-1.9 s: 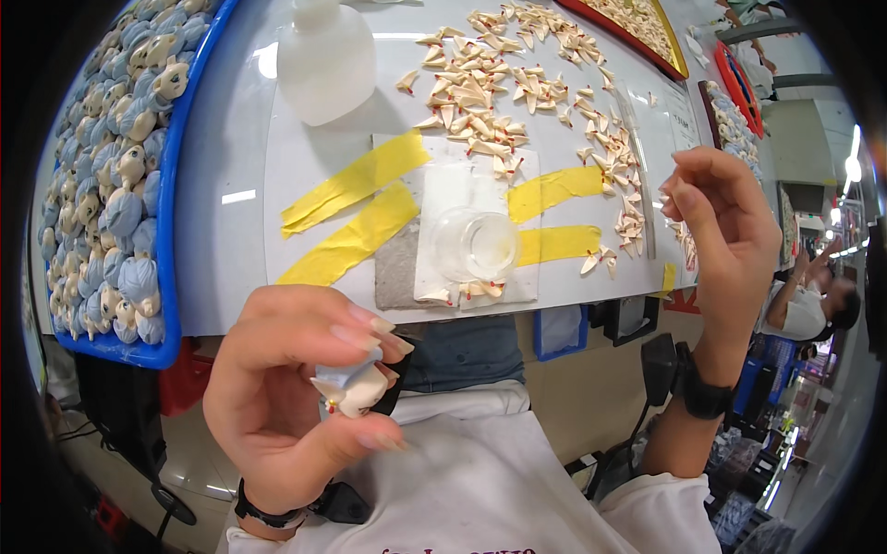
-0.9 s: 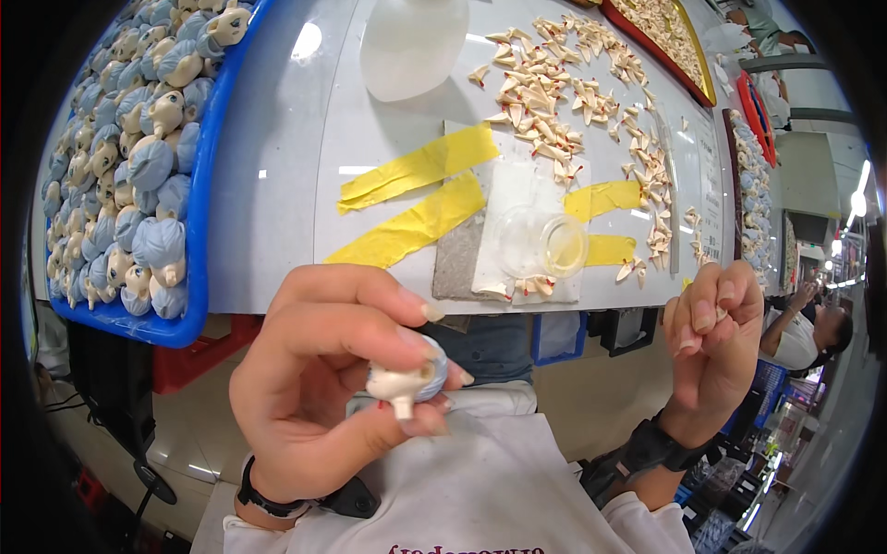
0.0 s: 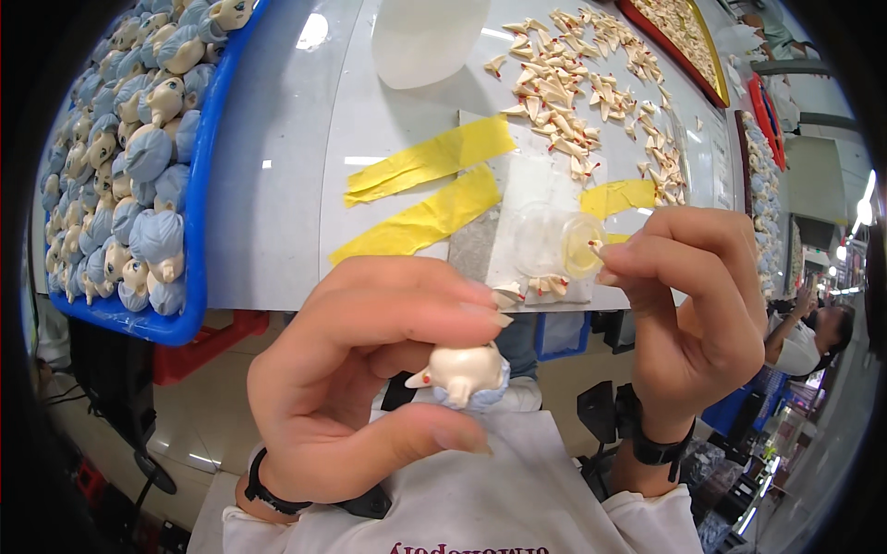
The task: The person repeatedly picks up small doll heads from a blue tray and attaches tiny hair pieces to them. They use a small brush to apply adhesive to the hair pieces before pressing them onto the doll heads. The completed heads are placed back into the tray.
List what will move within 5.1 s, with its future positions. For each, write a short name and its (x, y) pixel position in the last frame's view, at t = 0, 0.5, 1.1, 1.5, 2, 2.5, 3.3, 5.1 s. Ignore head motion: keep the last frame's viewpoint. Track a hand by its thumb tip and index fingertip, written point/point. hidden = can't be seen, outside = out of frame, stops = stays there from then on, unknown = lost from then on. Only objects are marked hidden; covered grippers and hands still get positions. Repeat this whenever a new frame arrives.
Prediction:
blue-haired doll head: (466, 375) (510, 395) (514, 401) (768, 285) hidden hidden hidden hidden
blue-haired doll head: hidden hidden hidden hidden hidden hidden (394, 363) (401, 343)
small cream pointed piece with red tip: (599, 249) (544, 405) (548, 402) hidden hidden hidden hidden hidden
small cream pointed piece with red tip: hidden hidden hidden hidden (701, 241) (741, 246) (719, 230) (393, 381)
left hand: (504, 440)/(443, 293) (542, 478)/(477, 321) (535, 430)/(524, 374) (270, 297)/(209, 197) (87, 180)/(86, 121) unknown
right hand: (631, 256)/(638, 247) (561, 387)/(590, 407) (562, 484)/(629, 361) (764, 286)/(768, 271) (712, 258)/(717, 245) (748, 253)/(753, 244) (721, 237)/(740, 218) (694, 231)/(702, 214)

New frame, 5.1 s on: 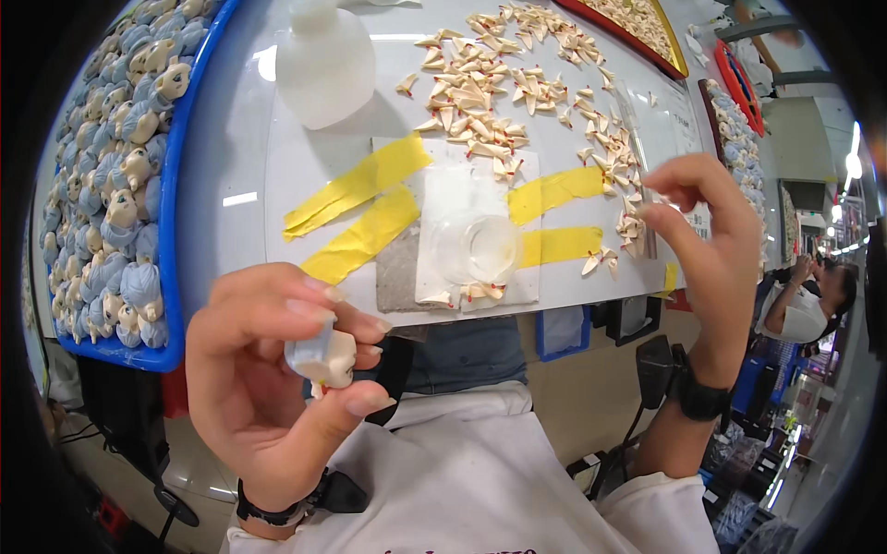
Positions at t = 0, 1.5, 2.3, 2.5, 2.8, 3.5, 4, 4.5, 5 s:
blue-haired doll head: (322, 356) (400, 379) (443, 395) (466, 397) (759, 258) hidden hidden hidden hidden
blue-haired doll head: hidden hidden hidden hidden hidden hidden hidden (77, 332) (378, 386)
small cream pointed piece with red tip: (317, 389) (365, 388) (406, 401) hidden hidden hidden hidden hidden hidden
small cream pointed piece with red tip: hidden (537, 254) (472, 397) (500, 397) hidden hidden hidden hidden hidden
small cream pointed piece with red tip: hidden hidden hidden hidden hidden hidden hidden (711, 243) (698, 276)
left hand: (394, 412)/(307, 297) (436, 458)/(375, 335) (465, 458)/(420, 346) (480, 415)/(468, 375) (272, 376)/(188, 299) (97, 256)/(89, 199) (94, 213)/(91, 193) (75, 348)/(66, 288) (421, 442)/(344, 318)
right hand: (655, 213)/(661, 194) (539, 286)/(568, 261) (482, 417)/(515, 393) (489, 469)/(525, 337) (749, 270)/(753, 243) (721, 268)/(729, 245) (711, 241)/(713, 233) (725, 242)/(726, 231) (713, 278)/(705, 264)

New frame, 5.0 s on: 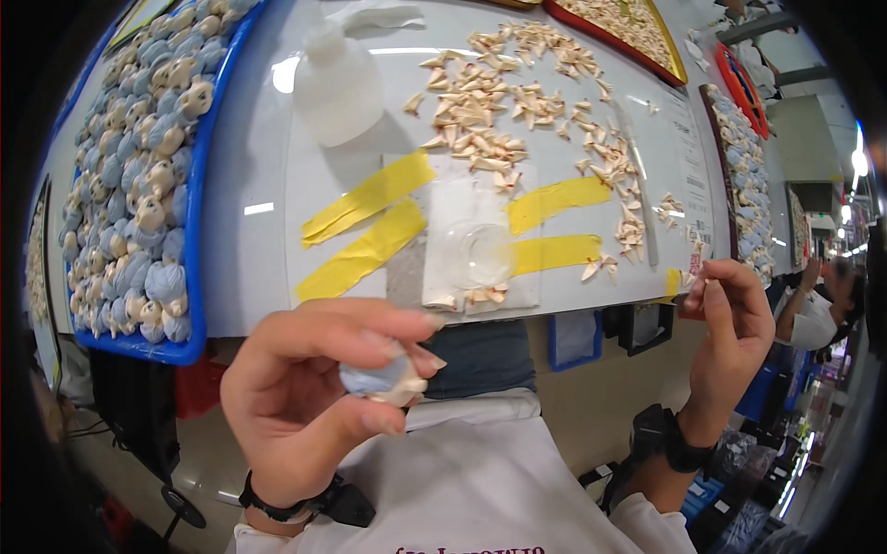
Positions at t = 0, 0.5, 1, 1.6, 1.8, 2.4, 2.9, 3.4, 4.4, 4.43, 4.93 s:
blue-haired doll head: (381, 377) (396, 400) (386, 385) (390, 383) (393, 381) (434, 390) (439, 394) (380, 371) (380, 388) (377, 388) (398, 394)
small cream pointed piece with red tip: (697, 278) (647, 263) (637, 215) (544, 252) (514, 262) (455, 414) (409, 399) (367, 383) (351, 393) (348, 393) (365, 398)
small cream pointed piece with red tip: hidden hidden hidden hidden hidden hidden hidden (631, 249) (638, 231) (632, 229) (521, 259)
left hand: (416, 425)/(353, 318) (437, 435)/(406, 370) (408, 447)/(386, 378) (405, 435)/(382, 357) (417, 440)/(390, 353) (452, 447)/(407, 360) (461, 433)/(415, 370) (434, 424)/(351, 323) (442, 450)/(377, 347) (442, 453)/(378, 351) (427, 474)/(381, 397)
right hand: (712, 279)/(703, 265) (669, 283)/(667, 269) (657, 244)/(654, 213) (560, 253)/(572, 216) (543, 263)/(544, 226) (453, 408)/(481, 399) (467, 389)/(488, 390) (657, 255)/(661, 240) (647, 241)/(664, 217) (636, 243)/(656, 219) (555, 268)/(546, 256)

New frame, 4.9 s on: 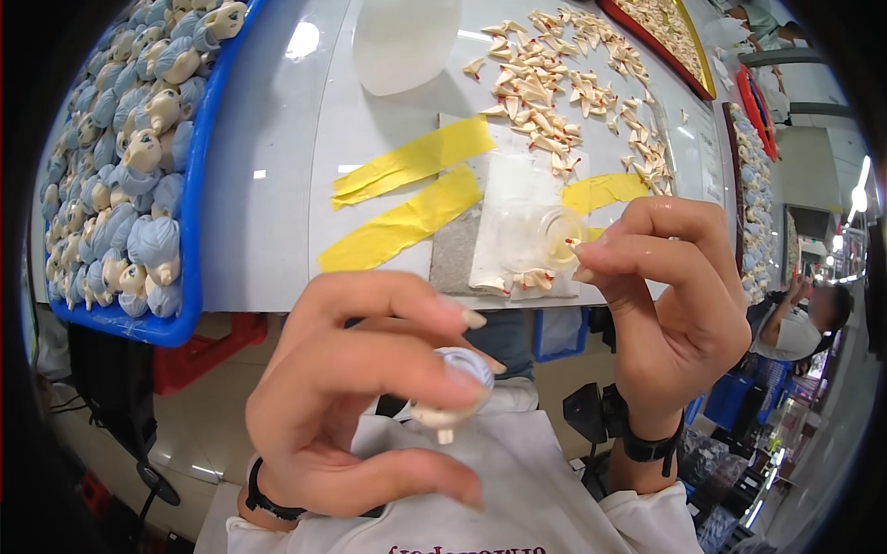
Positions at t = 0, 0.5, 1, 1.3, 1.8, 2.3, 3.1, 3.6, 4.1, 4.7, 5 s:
blue-haired doll head: (452, 388) (489, 398) (486, 400) (684, 328) (751, 289) hidden hidden hidden hidden hidden hidden
blue-haired doll head: hidden hidden hidden hidden hidden hidden (60, 177) (280, 366) (380, 375) (444, 375) (477, 386)
small cream pointed piece with red tip: (418, 394) (444, 400) hidden hidden hidden hidden hidden hidden hidden hidden hidden
small cream pointed piece with red tip: (574, 247) (531, 402) (511, 397) hidden hidden hidden hidden hidden hidden hidden hidden
small cream pointed piece with red tip: hidden hidden hidden hidden hidden hidden hidden (653, 226) (564, 224) (659, 352) (649, 361)
left hand: (479, 477)/(437, 393) (518, 472)/(474, 356) (502, 449)/(473, 354) (534, 418)/(542, 380) (292, 362)/(241, 276) (103, 203)/(90, 140) (72, 182)/(65, 153) (334, 486)/(296, 401) (448, 458)/(367, 307) (459, 432)/(413, 312) (517, 474)/(459, 345)
right hand: (603, 259)/(606, 247) (530, 405)/(578, 389) (533, 389)/(555, 392) (523, 429)/(557, 318) (746, 291)/(753, 277) (716, 261)/(721, 248) (756, 251)/(754, 242) (670, 240)/(683, 217) (601, 232)/(617, 207) (681, 359)/(675, 327) (648, 371)/(663, 337)

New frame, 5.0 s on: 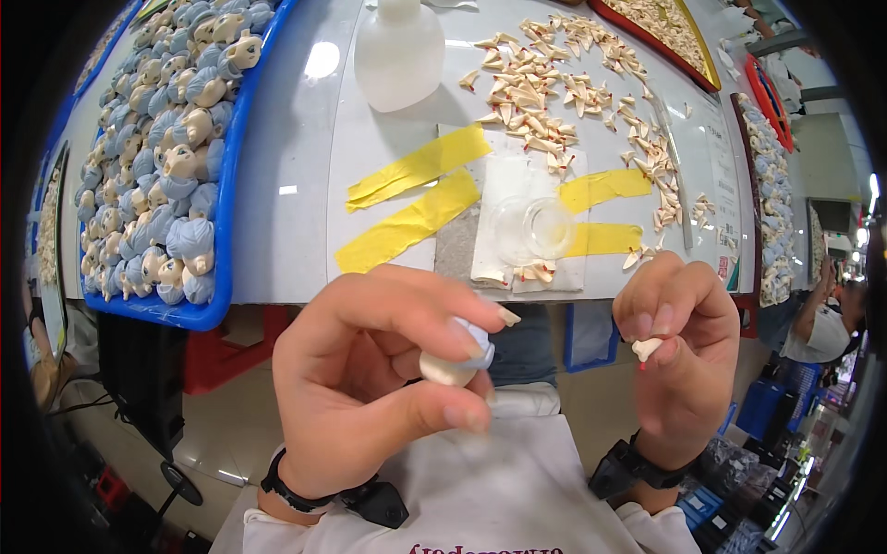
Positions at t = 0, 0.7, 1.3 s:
blue-haired doll head: (456, 353) (492, 379) (493, 402)
small cream pointed piece with red tip: (646, 348) (532, 420) (512, 399)
left hand: (485, 435)/(447, 322) (519, 448)/(483, 336) (516, 413)/(492, 361)
right hand: (644, 357)/(661, 323) (523, 434)/(573, 393) (532, 374)/(542, 387)

